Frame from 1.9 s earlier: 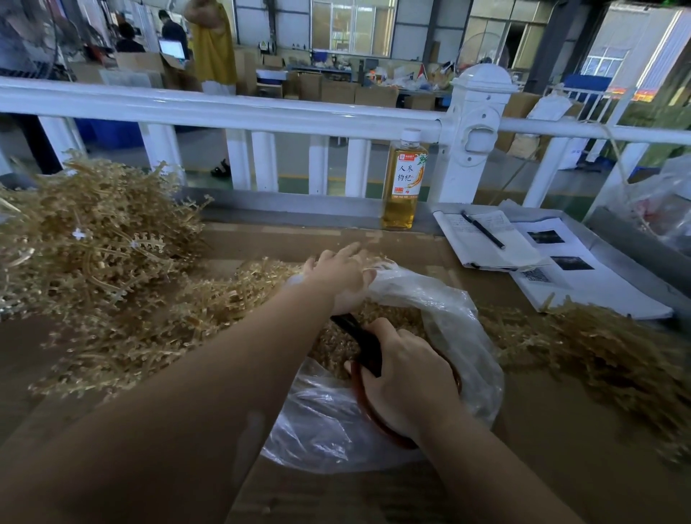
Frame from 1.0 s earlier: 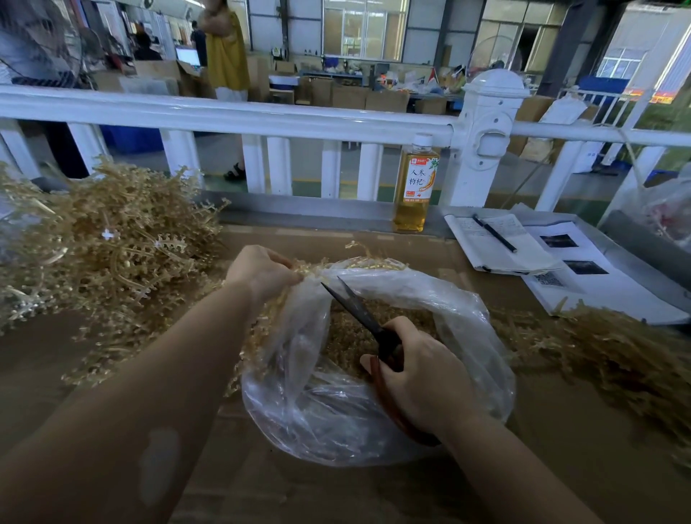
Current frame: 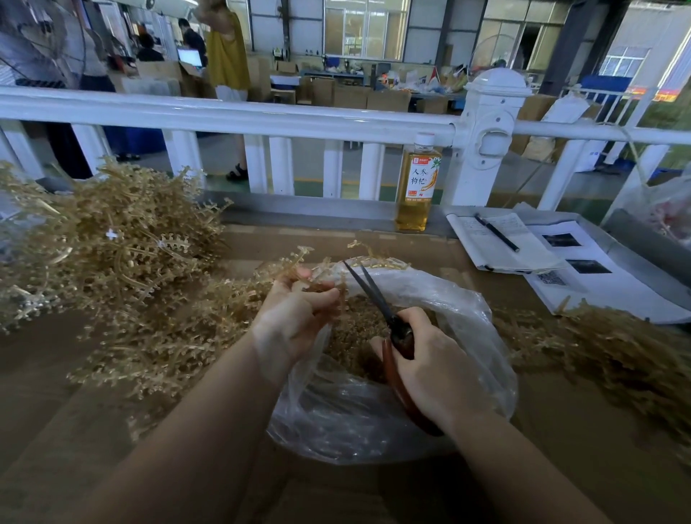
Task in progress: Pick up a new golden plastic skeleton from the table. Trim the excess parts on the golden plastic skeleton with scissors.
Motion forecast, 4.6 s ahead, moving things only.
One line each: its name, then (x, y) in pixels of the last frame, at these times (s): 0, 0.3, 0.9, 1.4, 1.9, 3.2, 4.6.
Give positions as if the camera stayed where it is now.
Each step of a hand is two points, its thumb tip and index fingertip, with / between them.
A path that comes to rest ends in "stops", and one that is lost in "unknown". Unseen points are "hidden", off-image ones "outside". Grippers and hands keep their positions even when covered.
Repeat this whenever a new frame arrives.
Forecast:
red-handled scissors: (399, 331) (406, 315) (425, 300) (425, 294) (425, 294) (409, 288) (427, 294)
golden plastic branch skeleton: (308, 279) (347, 293) (362, 302) (361, 294) (361, 294) (374, 279) (361, 278)
left hand: (336, 301)/(317, 275) (377, 316)/(376, 296) (346, 314)/(349, 299) (373, 317)/(367, 295) (367, 310)/(365, 296) (390, 313)/(400, 293) (365, 274)/(345, 284)
right hand: (372, 332)/(388, 315) (381, 318)/(386, 299) (401, 310)/(409, 282) (391, 307)/(406, 276) (388, 312)/(405, 279) (370, 289)/(391, 264) (389, 302)/(402, 278)

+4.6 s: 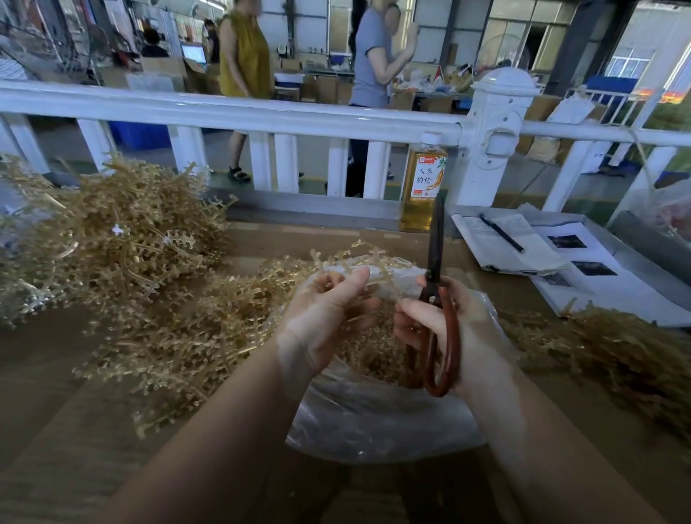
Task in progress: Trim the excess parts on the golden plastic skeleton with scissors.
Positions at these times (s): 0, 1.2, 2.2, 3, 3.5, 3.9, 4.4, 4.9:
red-handled scissors: (434, 294) (418, 305) (392, 336) (399, 340) (395, 338) (392, 335) (398, 337) (398, 336)
golden plastic branch skeleton: (367, 277) (369, 288) (335, 283) (340, 289) (339, 292) (340, 291) (343, 292) (344, 298)
left hand: (371, 273)/(351, 282) (391, 303)/(382, 301) (348, 292)/(346, 287) (355, 297)/(355, 295) (354, 300)/(356, 296) (357, 295)/(359, 295) (358, 289)/(354, 290) (363, 305)/(362, 300)
right hand: (395, 301)/(409, 277) (383, 314)/(396, 283) (357, 352)/(383, 332) (363, 348)/(390, 338) (361, 351)/(389, 343) (359, 340)/(386, 332) (368, 343)/(391, 337) (365, 336)/(387, 329)

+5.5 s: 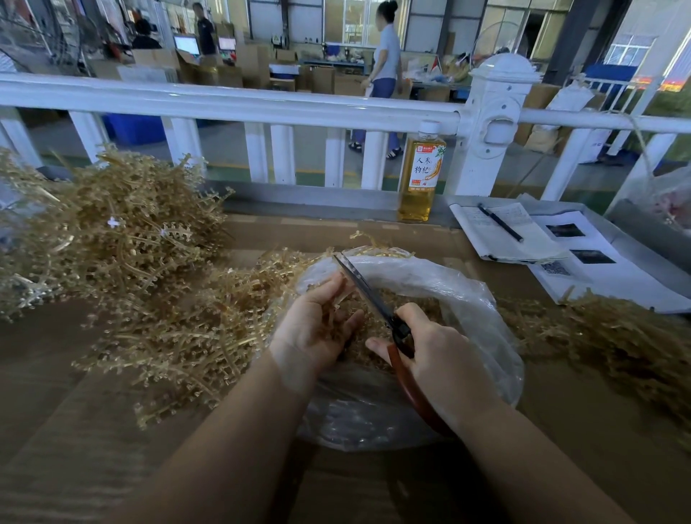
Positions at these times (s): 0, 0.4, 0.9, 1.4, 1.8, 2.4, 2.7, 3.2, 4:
red-handled scissors: (399, 331) (400, 330) (403, 328) (400, 329) (396, 328) (392, 327) (416, 317) (421, 315) (412, 317)
golden plastic branch skeleton: (339, 290) (341, 289) (345, 294) (345, 295) (345, 297) (343, 296) (350, 282) (349, 270) (351, 280)
left hand: (347, 278)/(357, 278) (354, 275)/(361, 277) (364, 287)/(363, 286) (355, 283)/(367, 285) (356, 290)/(357, 287) (357, 286)/(358, 286) (347, 280)/(354, 271) (352, 305)/(345, 270) (346, 275)/(341, 277)
right hand: (365, 335)/(388, 324) (366, 335)/(389, 325) (370, 332)/(392, 321) (368, 332)/(390, 322) (363, 336)/(386, 323) (362, 330)/(386, 322) (381, 316)/(400, 315) (388, 312)/(405, 308) (379, 316)/(395, 309)

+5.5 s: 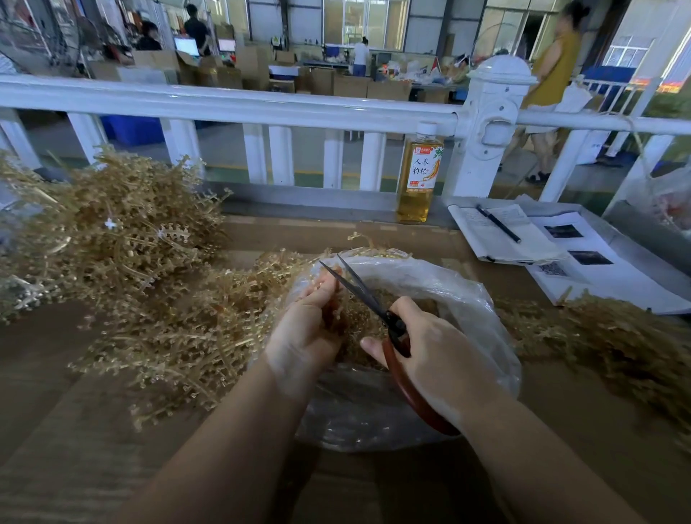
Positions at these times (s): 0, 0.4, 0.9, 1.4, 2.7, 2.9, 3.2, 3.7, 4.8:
golden plastic branch skeleton: (333, 285) (332, 285) (338, 286) (341, 283) (342, 285) (343, 283) (344, 283) (341, 284) (347, 270)
left hand: (336, 278)/(339, 272) (339, 282)/(339, 277) (346, 289)/(349, 282) (350, 279)/(348, 292) (343, 276)/(351, 281) (359, 282)/(362, 284) (361, 298)/(353, 284) (356, 292)/(360, 284) (357, 302)/(359, 278)
right hand: (362, 333)/(385, 319) (361, 333)/(386, 324) (363, 335)/(384, 319) (366, 335)/(391, 330) (366, 321)/(390, 322) (369, 319)/(391, 317) (367, 325)/(387, 322) (366, 337)/(385, 320) (369, 331)/(391, 326)

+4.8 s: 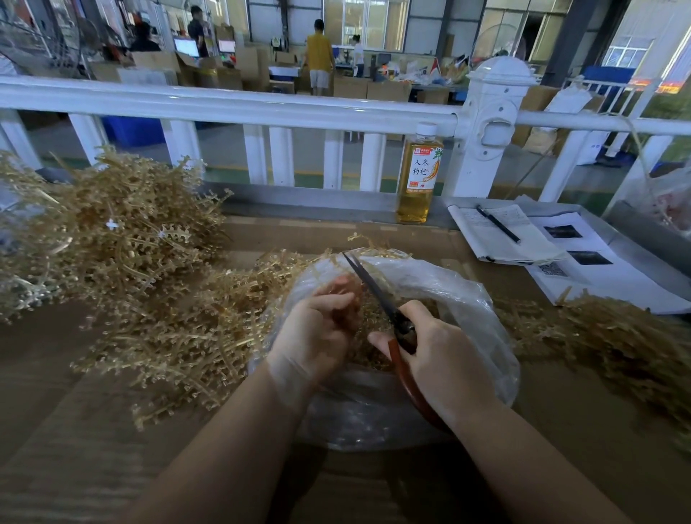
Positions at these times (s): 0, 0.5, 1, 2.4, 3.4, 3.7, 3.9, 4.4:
red-handled scissors: (402, 327) (416, 320) (406, 326) (409, 332) (413, 305) (411, 312) (404, 319) (394, 326)
golden plastic branch skeleton: (348, 270) (362, 266) (343, 264) (350, 274) (380, 280) (367, 264) (349, 253) (330, 259)
left hand: (358, 302)/(359, 278) (364, 304)/(366, 274) (362, 292)/(351, 273) (352, 297)/(350, 277) (386, 307)/(390, 293) (362, 288)/(358, 274) (350, 282)/(342, 272) (336, 280)/(336, 269)
right hand: (370, 330)/(391, 326) (384, 319)/(400, 317) (370, 334)/(390, 324) (374, 335)/(395, 330) (390, 312)/(394, 291) (376, 312)/(392, 310) (370, 322)/(389, 317) (361, 338)/(381, 323)

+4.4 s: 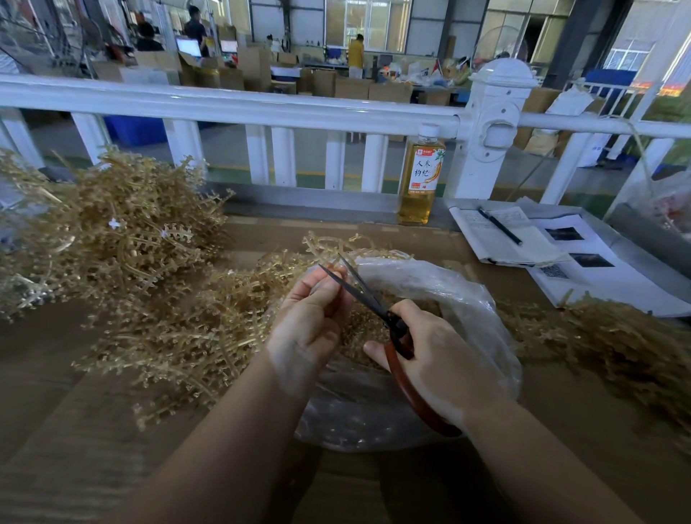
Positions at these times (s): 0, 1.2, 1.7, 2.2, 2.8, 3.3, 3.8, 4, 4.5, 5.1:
golden plastic branch skeleton: (333, 259) (331, 266) (330, 266) (333, 269) (335, 275) (335, 276) (347, 286) (349, 284) (354, 281) (356, 274)
left hand: (338, 280)/(338, 269) (341, 290)/(338, 279) (343, 291)/(341, 276) (348, 291)/(340, 284) (353, 297)/(342, 288) (352, 290)/(351, 281) (349, 289)/(344, 277) (346, 289)/(350, 278) (348, 286)/(348, 283) (348, 286)/(355, 282)
right hand: (363, 339)/(383, 324) (363, 343)/(387, 335) (363, 340)/(385, 334) (362, 340)/(388, 333) (364, 336)/(390, 332) (364, 334)/(386, 325) (371, 330)/(390, 327) (371, 331)/(390, 327) (376, 324)/(395, 324) (368, 327)/(384, 326)

